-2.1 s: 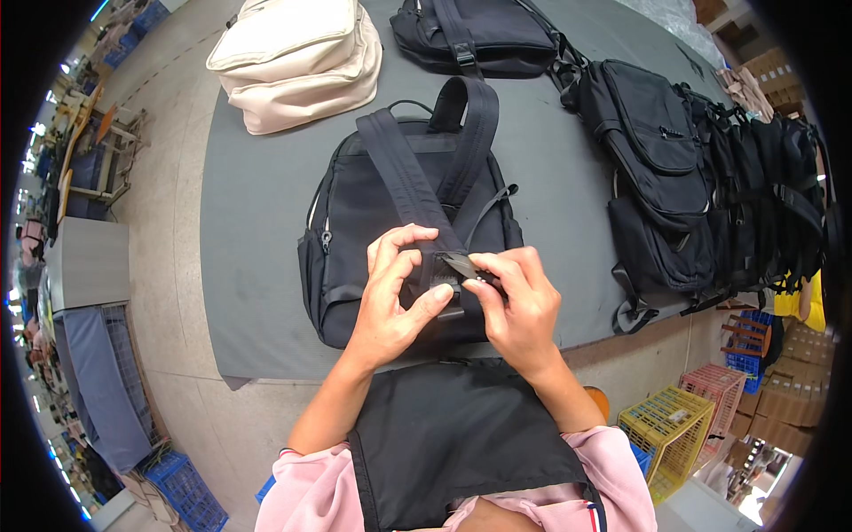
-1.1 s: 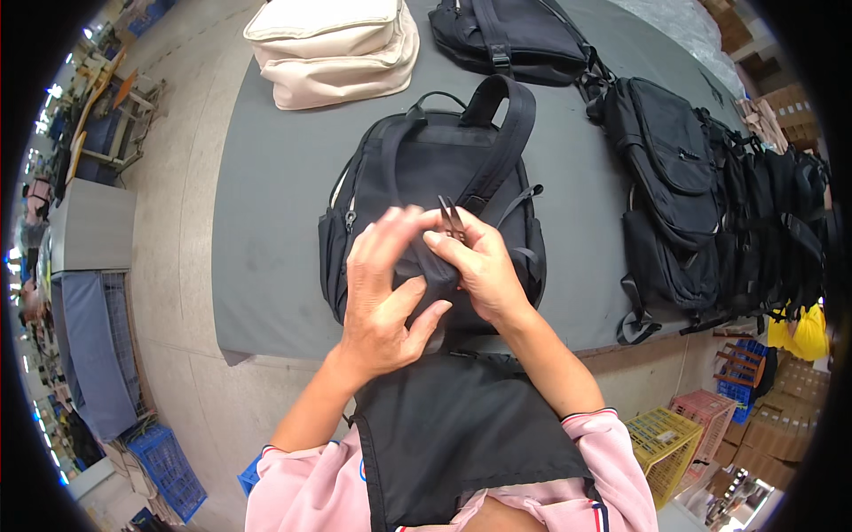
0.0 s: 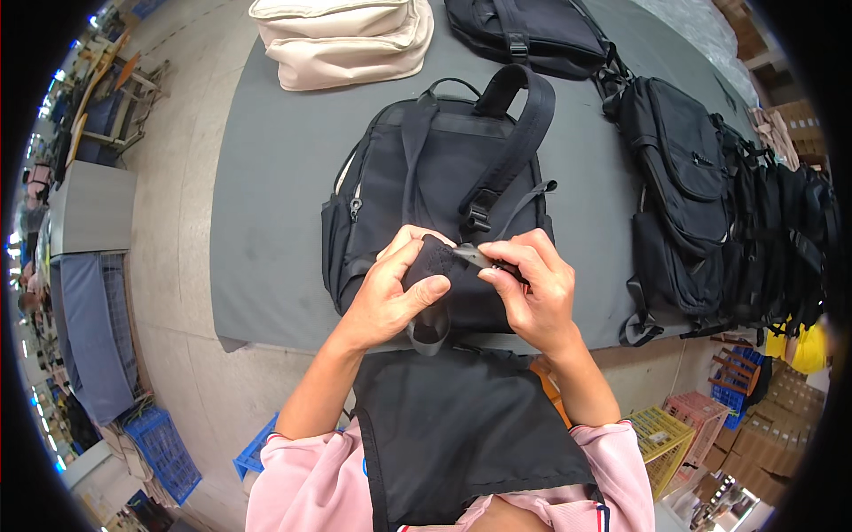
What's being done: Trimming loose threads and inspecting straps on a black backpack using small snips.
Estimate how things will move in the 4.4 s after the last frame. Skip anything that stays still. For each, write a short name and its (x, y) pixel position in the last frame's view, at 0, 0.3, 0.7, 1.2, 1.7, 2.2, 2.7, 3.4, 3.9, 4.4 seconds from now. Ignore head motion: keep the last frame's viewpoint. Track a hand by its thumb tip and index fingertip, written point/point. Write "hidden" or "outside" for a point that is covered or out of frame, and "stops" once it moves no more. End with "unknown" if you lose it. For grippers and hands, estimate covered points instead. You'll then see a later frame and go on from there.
small thread snips with orange cord: (490, 262) (535, 269) (503, 230) (469, 280) (458, 274) (468, 293) (444, 271) (444, 259) (461, 275) (462, 290)
left hand: (453, 280)/(451, 254) (462, 239)/(449, 203) (386, 225)/(399, 204) (418, 264)/(417, 235) (406, 246)/(413, 240) (386, 237)/(385, 219) (398, 233)/(400, 216) (418, 309)/(412, 293) (439, 316)/(437, 292) (434, 310)/(439, 285)
right hand: (484, 266)/(489, 249) (503, 266)/(526, 239) (488, 227)/(500, 224) (471, 282)/(464, 256) (455, 275)/(445, 236) (464, 302)/(444, 277) (450, 278)/(450, 259) (428, 271)/(414, 274) (444, 281)/(442, 258) (463, 296)/(463, 277)

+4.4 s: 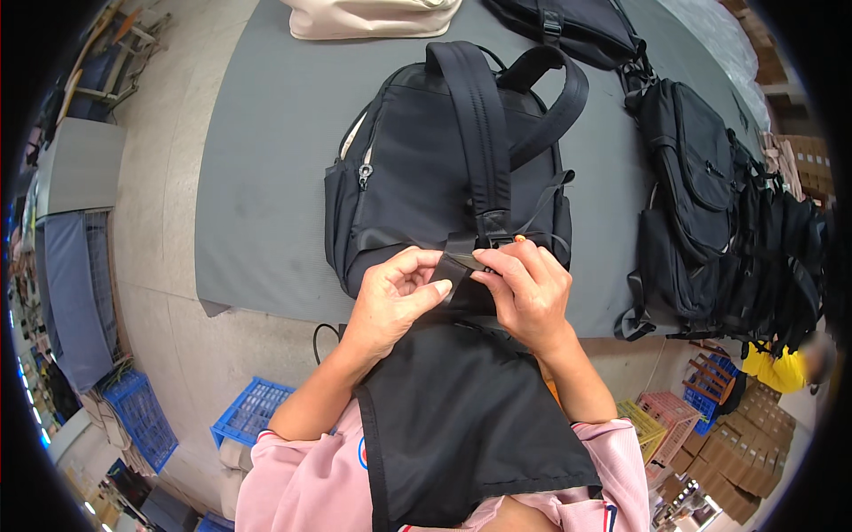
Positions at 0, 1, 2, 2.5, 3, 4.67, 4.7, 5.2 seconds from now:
black backpack with padded straps: (449, 186) (432, 189) (470, 183) (467, 188) (465, 190) (429, 192) (428, 194) (461, 191)
small thread snips with orange cord: (479, 266) (464, 335) (524, 308) (520, 295) (511, 293) (564, 269) (557, 272) (555, 274)
left hand: (448, 286)/(454, 259) (356, 228)/(369, 212) (479, 260)/(463, 260) (482, 263)/(464, 261) (478, 264)/(448, 263) (500, 259)/(516, 228) (519, 253)/(533, 225) (561, 216)/(536, 206)
right hand: (478, 273)/(484, 253) (466, 328)/(451, 299) (500, 298)/(505, 281) (526, 303)/(522, 281) (520, 303)/(513, 284) (547, 255)/(557, 251) (538, 257)/(550, 252) (525, 263)/(544, 253)

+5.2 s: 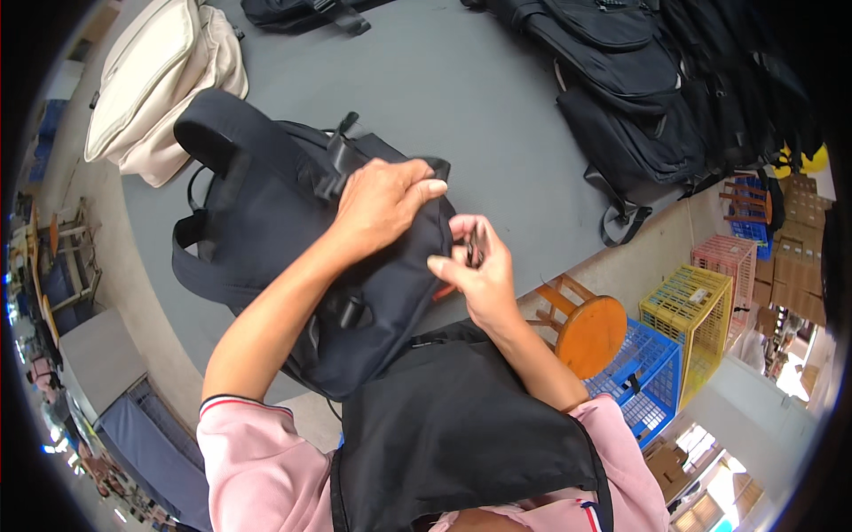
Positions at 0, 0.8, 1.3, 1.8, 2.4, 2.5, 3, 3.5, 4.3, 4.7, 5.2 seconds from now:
black backpack with padded straps: (319, 242) (312, 272) (303, 271) (299, 266) (290, 270) (294, 270) (300, 270) (301, 270) (285, 287) stops
small thread snips with orange cord: (473, 247) (457, 269) (465, 269) (431, 248) (421, 268) (415, 268) (426, 272) (431, 273) (455, 294) (437, 277) (411, 305)
left hand: (440, 184)/(412, 191) (436, 218)/(422, 227) (410, 223)/(402, 223) (357, 205)/(376, 226) (345, 206)/(367, 224) (354, 209)/(377, 224) (404, 206)/(410, 226) (413, 211)/(413, 228) (336, 313)/(343, 301) (321, 315)/(337, 305) (322, 311)/(337, 309)
right hand: (431, 259)/(448, 233) (467, 276)/(464, 259) (429, 284)/(431, 243) (413, 242)/(407, 259) (438, 271)/(426, 253) (440, 272)/(423, 260) (457, 280)/(438, 264) (466, 279)/(442, 267) (434, 309)/(433, 278) (408, 294)/(414, 278) (412, 308)/(412, 297)

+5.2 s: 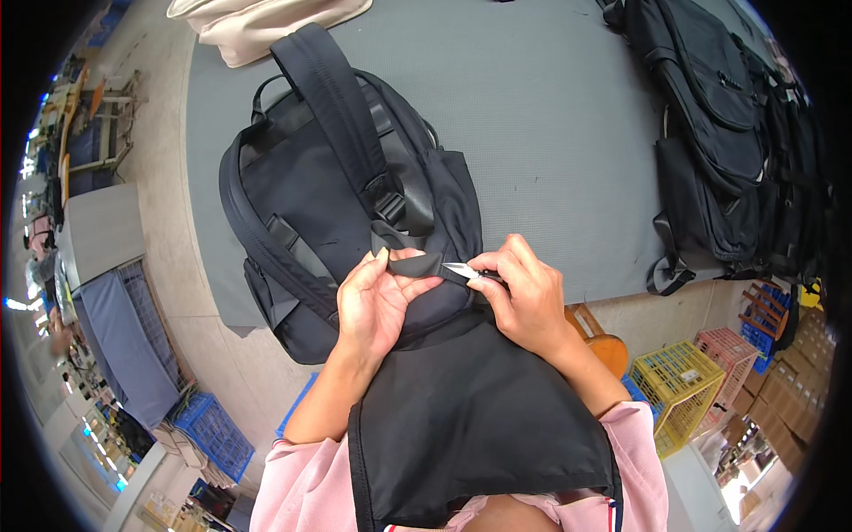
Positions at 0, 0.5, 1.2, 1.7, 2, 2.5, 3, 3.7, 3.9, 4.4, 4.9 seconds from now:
black backpack with padded straps: (351, 213) (346, 212) (297, 237) (319, 233) (327, 227) stops
small thread snips with orange cord: (475, 274) (517, 243) (417, 184) (494, 243) (563, 297) (496, 248) (500, 252) (481, 224) (469, 199) (490, 265) (481, 266)
left hand: (375, 248)/(394, 251) (392, 260)/(406, 269) (370, 267)/(345, 275) (456, 309)/(421, 261) (457, 285)/(426, 255) (458, 289)/(452, 240) (459, 287)/(439, 257) (468, 336)/(454, 280) (469, 310)/(431, 299) (460, 315)/(434, 252) (465, 315)/(434, 253)
right hand: (474, 277)/(479, 267) (502, 246)/(504, 238) (377, 205)/(352, 190) (475, 233)/(460, 215) (489, 315)/(499, 313) (488, 251)/(503, 232) (492, 252)/(504, 238) (429, 220)/(436, 161) (427, 207)/(412, 194) (478, 276)/(485, 249) (480, 273)/(485, 253)

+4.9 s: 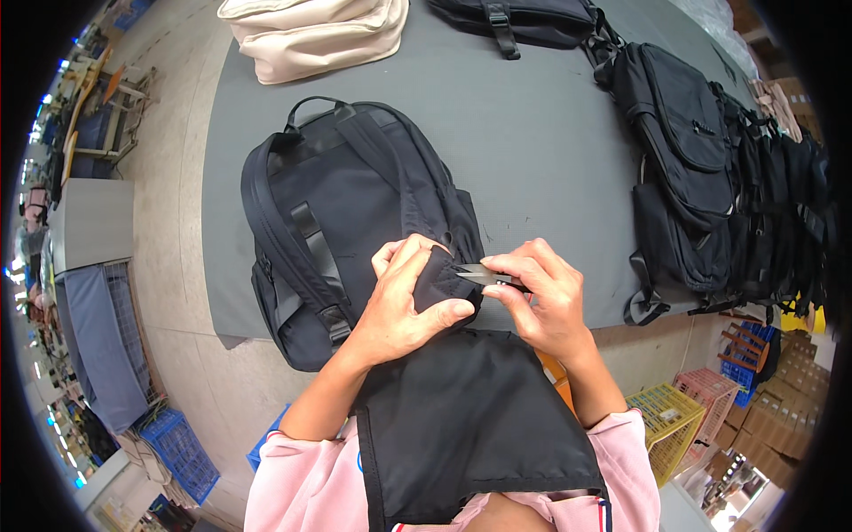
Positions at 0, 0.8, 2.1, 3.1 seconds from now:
black backpack with padded straps: (361, 233) (347, 227) (334, 216) (341, 81)
small thread snips with orange cord: (490, 277) (519, 258) (560, 88) (547, 137)
left hand: (476, 316)/(448, 267) (467, 320)/(446, 295) (188, 198)/(203, 167) (206, 196)/(184, 161)
right hand: (488, 283)/(495, 264) (503, 263)/(510, 245) (519, 102)/(503, 72) (480, 146)/(522, 82)

